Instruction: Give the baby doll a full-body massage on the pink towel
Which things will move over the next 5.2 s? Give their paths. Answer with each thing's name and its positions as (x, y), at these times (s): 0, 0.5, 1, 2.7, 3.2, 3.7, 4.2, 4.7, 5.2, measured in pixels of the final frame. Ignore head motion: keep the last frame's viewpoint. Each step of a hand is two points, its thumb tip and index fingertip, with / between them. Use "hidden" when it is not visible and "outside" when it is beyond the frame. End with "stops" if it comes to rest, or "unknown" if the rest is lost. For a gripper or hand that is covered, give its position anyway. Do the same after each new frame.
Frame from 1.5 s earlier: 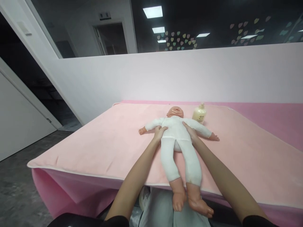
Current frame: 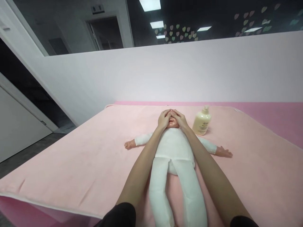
left hand: (171, 114)/(172, 110) (168, 115)/(173, 112) (167, 116)/(173, 112) (172, 126)/(168, 112) (169, 125)/(167, 112) (174, 126)/(167, 112) (171, 124)/(166, 112) (169, 123)/(166, 112) (165, 121)/(163, 112)
right hand: (171, 114)/(171, 110) (174, 115)/(173, 111) (176, 115)/(173, 112) (172, 126)/(179, 113) (175, 123)/(179, 113) (172, 126)/(179, 113) (175, 122)/(178, 113) (177, 119)/(178, 113) (179, 118)/(178, 113)

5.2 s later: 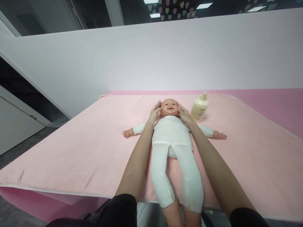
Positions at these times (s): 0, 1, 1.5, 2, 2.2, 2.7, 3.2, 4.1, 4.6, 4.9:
left hand: (163, 108)/(160, 100) (194, 97)/(204, 100) (191, 93)/(205, 96) (191, 102)/(200, 106) (186, 105)/(194, 111) (185, 134)/(186, 127) (168, 125)/(164, 118) (160, 127)/(166, 121) (172, 137)/(184, 137) (177, 129)/(179, 124)
right hand: (177, 105)/(176, 100) (223, 83)/(214, 85) (209, 85)/(201, 90) (205, 86)/(200, 89) (207, 79)/(202, 75) (172, 102)/(167, 104) (175, 128)/(170, 127) (176, 124)/(176, 118) (184, 123)/(179, 118) (184, 123)/(180, 118)

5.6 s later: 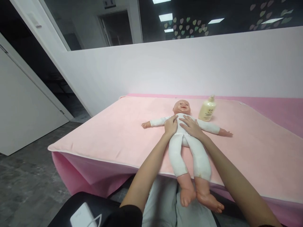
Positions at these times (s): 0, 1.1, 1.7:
left hand: (175, 120)/(179, 116) (180, 120)/(179, 115) (182, 125)/(187, 123)
right hand: (180, 124)/(179, 119) (186, 121)/(183, 120) (184, 121)/(183, 117)

